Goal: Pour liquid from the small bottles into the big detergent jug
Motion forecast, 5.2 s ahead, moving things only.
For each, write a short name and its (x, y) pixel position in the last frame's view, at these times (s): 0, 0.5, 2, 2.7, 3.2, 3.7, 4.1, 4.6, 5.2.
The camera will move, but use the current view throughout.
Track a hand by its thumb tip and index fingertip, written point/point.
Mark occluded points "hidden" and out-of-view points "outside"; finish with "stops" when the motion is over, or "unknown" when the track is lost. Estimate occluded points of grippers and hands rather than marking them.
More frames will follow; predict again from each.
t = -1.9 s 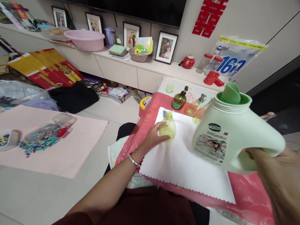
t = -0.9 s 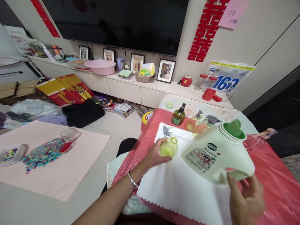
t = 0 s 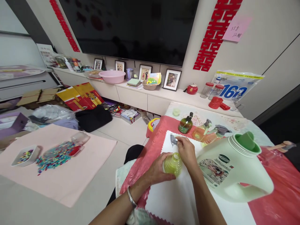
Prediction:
ribbed yellow bottle: (172, 165) (172, 166) (173, 165) (173, 166) (173, 167) (173, 170) (173, 167) (173, 167) (176, 172)
gray trigger spray head: (174, 140) (173, 140) (189, 145) (182, 152) stops
left hand: (176, 179)/(174, 155) (176, 181)/(174, 156) (176, 180)/(175, 155) (177, 181)/(176, 156) (179, 182)/(176, 155) (178, 168)/(180, 154) (180, 165)/(181, 155) (182, 163)/(182, 158) (182, 162)/(182, 157)
right hand: (179, 141)/(176, 138) (177, 144)/(176, 143) (184, 155)/(184, 146) (180, 160)/(178, 153) (181, 160)/(178, 153) (179, 162)/(178, 152) (180, 163)/(180, 153) (178, 166)/(179, 154) (183, 163)/(178, 153)

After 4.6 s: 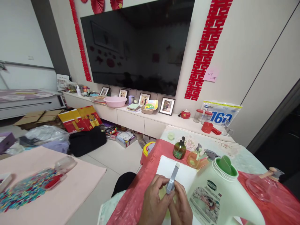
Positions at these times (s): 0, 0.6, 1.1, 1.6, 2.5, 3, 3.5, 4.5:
ribbed yellow bottle: (165, 197) (167, 203) (168, 204) (168, 206) (167, 205) stops
gray trigger spray head: (172, 179) (174, 180) (175, 182) (175, 183) (176, 184) (176, 185) (177, 187) (178, 189)
right hand: (170, 196)/(171, 182) (175, 192)/(171, 181) (174, 195)/(173, 182) (172, 193)/(172, 185) (174, 195)/(174, 189) (173, 193)/(170, 187) (173, 195)/(172, 192) (174, 197)/(173, 185)

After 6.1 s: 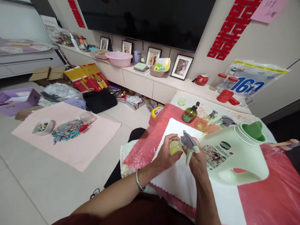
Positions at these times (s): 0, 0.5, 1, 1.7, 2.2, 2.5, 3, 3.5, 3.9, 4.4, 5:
gray trigger spray head: (189, 143) (188, 144) (184, 142) (183, 139) (183, 138) (183, 138) (185, 137) (186, 138) (186, 140) stops
left hand: (184, 152)/(177, 136) (183, 151)/(178, 138) (182, 150)/(181, 139) (182, 149)/(183, 142) (181, 151)/(180, 138) (181, 150)/(181, 137) (181, 150)/(181, 136) (181, 149)/(181, 139) (181, 150)/(180, 139) stops
right hand: (183, 145)/(181, 136) (187, 148)/(180, 139) (180, 144)/(183, 142) (180, 145)/(179, 145) (177, 145)/(181, 139) (178, 145)/(181, 140) (179, 145)/(181, 139) (180, 146)/(181, 142) (180, 146)/(180, 141) (179, 146)/(184, 137) (179, 146)/(180, 138)

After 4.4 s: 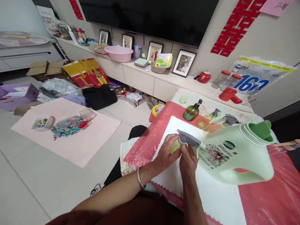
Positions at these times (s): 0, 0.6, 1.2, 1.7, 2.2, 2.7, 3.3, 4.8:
ribbed yellow bottle: (175, 146) (175, 147) (174, 146) (174, 146) (191, 156) (213, 177) (198, 186) hidden
gray trigger spray head: (188, 139) (188, 140) (186, 141) (186, 141) (228, 163) (297, 202) (247, 189) hidden
left hand: (182, 150)/(181, 137) (182, 150)/(181, 135) (182, 149)/(180, 133) (183, 150)/(179, 133) (182, 165)/(177, 138) (177, 161)/(183, 152) (176, 159)/(181, 152) (175, 159)/(182, 152)
right hand: (181, 144)/(185, 136) (181, 145)/(182, 137) (179, 145)/(182, 136) (179, 144)/(181, 137) (206, 156)/(217, 149) (253, 185)/(261, 183) (222, 184)/(221, 172) unknown

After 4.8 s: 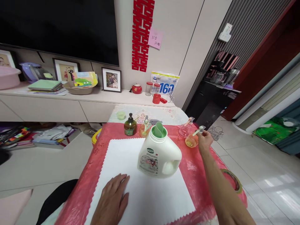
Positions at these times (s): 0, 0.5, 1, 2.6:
left hand: (125, 191)/(129, 177) (124, 192)/(129, 178) (122, 193)/(129, 178) (157, 122)/(155, 124)

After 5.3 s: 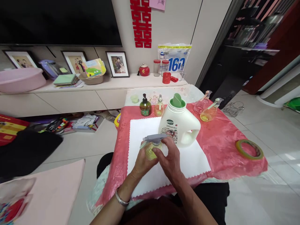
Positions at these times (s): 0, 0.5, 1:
left hand: (161, 155)/(157, 142) (160, 153)/(159, 146) (160, 157)/(151, 140)
right hand: (156, 147)/(158, 141) (151, 143)/(155, 139) (152, 144)/(151, 135)

